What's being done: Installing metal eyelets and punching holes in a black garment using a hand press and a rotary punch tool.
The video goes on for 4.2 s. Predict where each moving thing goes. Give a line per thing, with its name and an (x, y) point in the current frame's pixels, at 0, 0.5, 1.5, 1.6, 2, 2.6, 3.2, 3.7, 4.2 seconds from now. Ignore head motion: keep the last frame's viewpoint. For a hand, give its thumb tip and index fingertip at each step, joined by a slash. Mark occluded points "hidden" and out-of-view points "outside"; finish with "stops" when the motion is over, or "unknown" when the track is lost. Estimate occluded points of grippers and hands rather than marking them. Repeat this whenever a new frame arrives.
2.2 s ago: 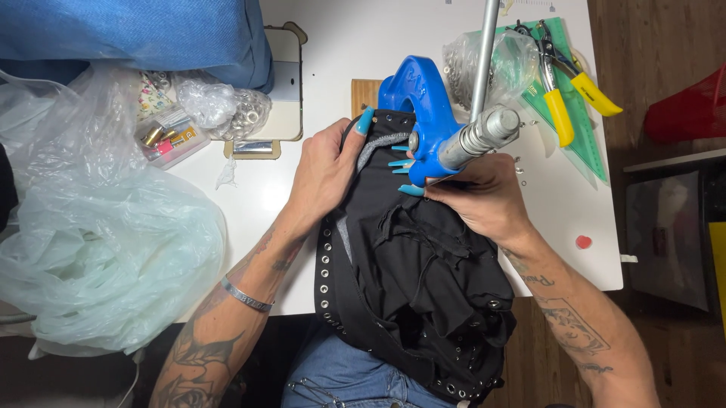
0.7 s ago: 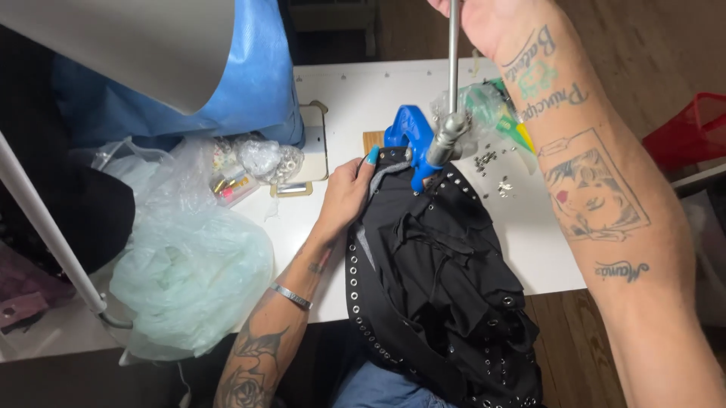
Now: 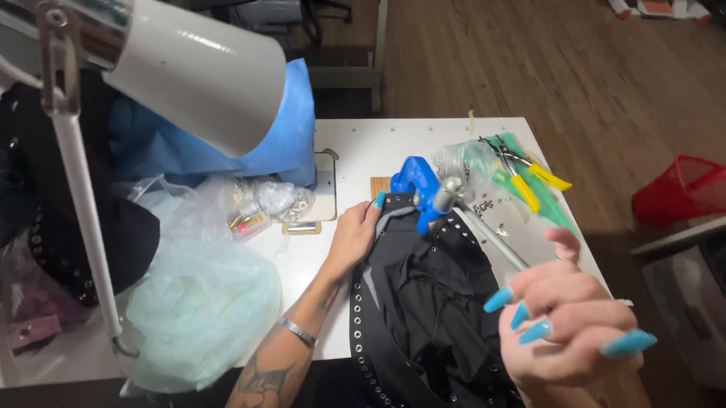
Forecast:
black garment with metal eyelets: (425, 300) (434, 323) (426, 344) (423, 336) (423, 329) (433, 313) (442, 320) (453, 337) (457, 333)
metal press lever with blue grip: (508, 252) (487, 105) (441, 103) stops
left hand: (380, 200)/(373, 225) (377, 200)/(364, 226) (368, 200)/(373, 212) (368, 199)/(374, 209) (371, 198)/(377, 205) (392, 220)/(386, 223) (406, 233)/(393, 234) (416, 231)/(400, 223) (416, 256)/(400, 251)
right hand: (603, 316)/(556, 326) (525, 33)/(496, 54) (365, 228)/(379, 224) (363, 227)/(379, 223) (370, 225)/(375, 224) (501, 237)/(504, 235) (502, 238)/(502, 229) (479, 251)/(485, 246) (493, 256)/(487, 248)

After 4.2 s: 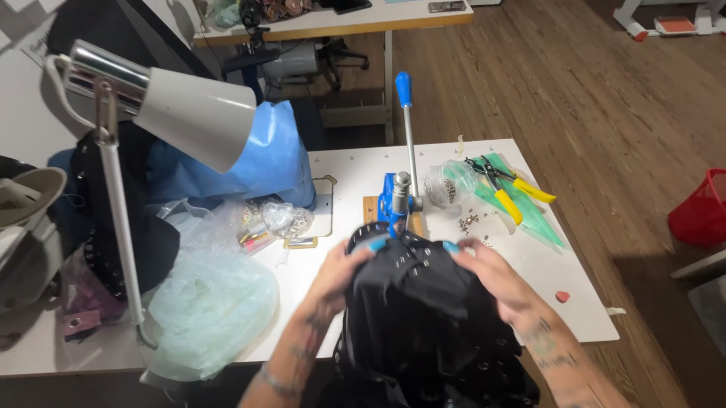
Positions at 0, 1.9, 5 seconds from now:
black garment with metal eyelets: (425, 323) outside hidden
left hand: (382, 250)/(372, 248) outside unknown
right hand: (460, 253)/(458, 248) outside (473, 276)/(477, 267)

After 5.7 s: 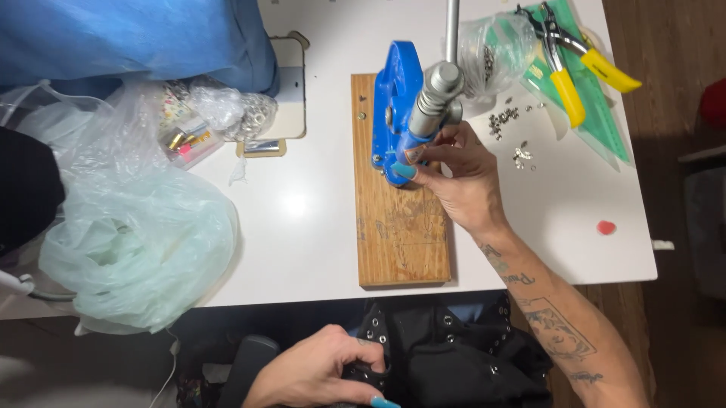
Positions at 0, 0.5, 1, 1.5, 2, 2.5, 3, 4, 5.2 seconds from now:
black garment with metal eyelets: (448, 357) (463, 393) (403, 356) (394, 293) (413, 270) (416, 244) (417, 236) (424, 242) (421, 231)
left hand: (384, 401)/(369, 385) outside/(395, 395) (259, 268)/(253, 272) (315, 185)/(315, 196) (335, 158)/(337, 167) (336, 98)/(333, 109) (339, 73)/(328, 101) (336, 106)/(335, 121) (336, 115)/(325, 133)
right hand: (409, 175)/(418, 152) outside/(505, 387) (573, 264)/(564, 264) (475, 227)/(464, 216) (484, 179)/(476, 175) (469, 108)/(463, 102) (456, 94)/(459, 92) (464, 83)/(476, 91) (472, 112)/(498, 79)

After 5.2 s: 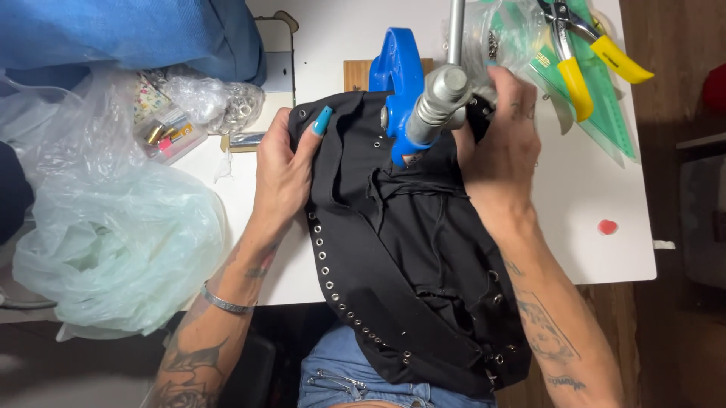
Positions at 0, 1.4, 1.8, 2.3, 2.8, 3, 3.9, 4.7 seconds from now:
black garment with metal eyelets: (411, 240) (437, 230) (440, 235) (416, 238) (402, 242) (398, 239) (396, 245) (410, 265)
metal press lever with blue grip: (456, 23) (456, 23) (456, 23) (456, 23) (456, 23) (456, 23) (456, 23) (440, 13)
left hand: (320, 118)/(309, 136) (349, 115)/(345, 117) (357, 117)/(351, 116) (327, 117)/(323, 123) (321, 124)/(315, 134) (322, 122)/(316, 133) (322, 118)/(318, 131) (317, 126)/(317, 137)
right hand: (465, 115)/(493, 80) (555, 261)/(555, 240) (553, 283)/(558, 264) (549, 234)/(554, 230) (405, 159)/(410, 162) (403, 169)/(407, 166) (390, 175)/(397, 167) (673, 45)/(641, 39)

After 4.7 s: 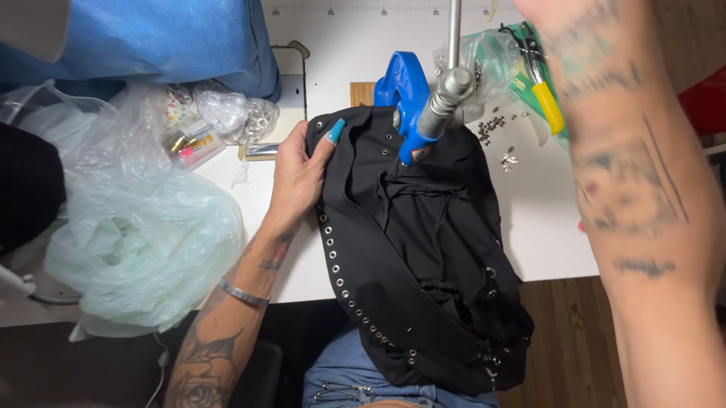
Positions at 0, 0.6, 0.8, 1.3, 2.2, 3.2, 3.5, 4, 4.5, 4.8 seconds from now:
black garment with metal eyelets: (417, 249) (413, 250) (413, 252) (426, 258) (450, 253) (424, 315) (420, 312) (421, 312) (417, 312) (413, 313)
metal press lever with blue grip: (455, 20) (472, 226) (486, 221) outside (484, 19) stops
left hand: (336, 125)/(334, 136) (332, 125)/(327, 140) (334, 124)/(329, 136) (336, 124)/(330, 137) (348, 119)/(345, 128) (368, 260)/(364, 275) (367, 262)/(359, 280) (364, 263)/(358, 278) (364, 262)/(354, 281) (363, 263)/(365, 277)
right hand: (621, 42)/(600, 43) outside/(569, 332) (658, 348)/(579, 307) outside (519, 131)/(514, 138) (541, 144)/(547, 140) (474, 185)/(477, 185) (465, 186)/(474, 187) (462, 159)/(479, 164) (461, 173)/(478, 178)

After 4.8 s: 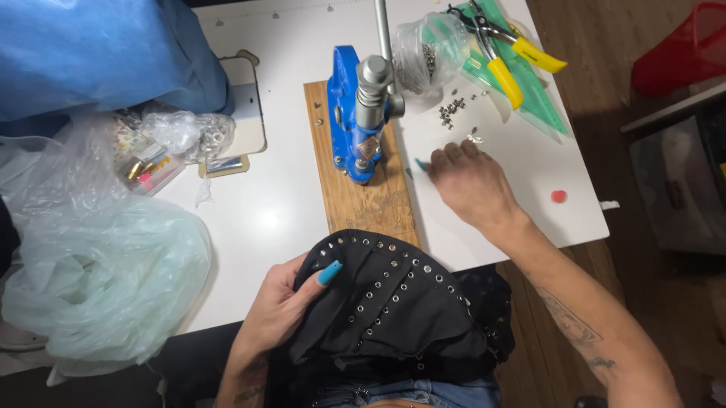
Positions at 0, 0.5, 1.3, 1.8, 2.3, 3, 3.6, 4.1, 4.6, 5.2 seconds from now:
black garment with metal eyelets: (391, 312) (400, 314) (394, 322) (392, 318) (386, 324) (399, 307) (409, 243) (415, 226) (405, 229) (405, 236)
left hand: (334, 269)/(339, 282) (333, 268)/(330, 288) (332, 273)/(336, 288) (332, 273)/(338, 288) (331, 275)/(344, 283) (351, 246)/(368, 244) (316, 145)/(322, 173) (292, 93)/(305, 120) (279, 110)/(294, 130) (284, 115)/(300, 138)
right hand: (427, 162)/(446, 164) (444, 176)/(456, 177) (385, 161)/(388, 152) (370, 163)/(375, 147) (364, 164)/(369, 149) (438, 232)/(410, 226) (415, 116)/(409, 131) (442, 139)/(436, 131) (418, 108)/(424, 106) (413, 122)/(423, 113)

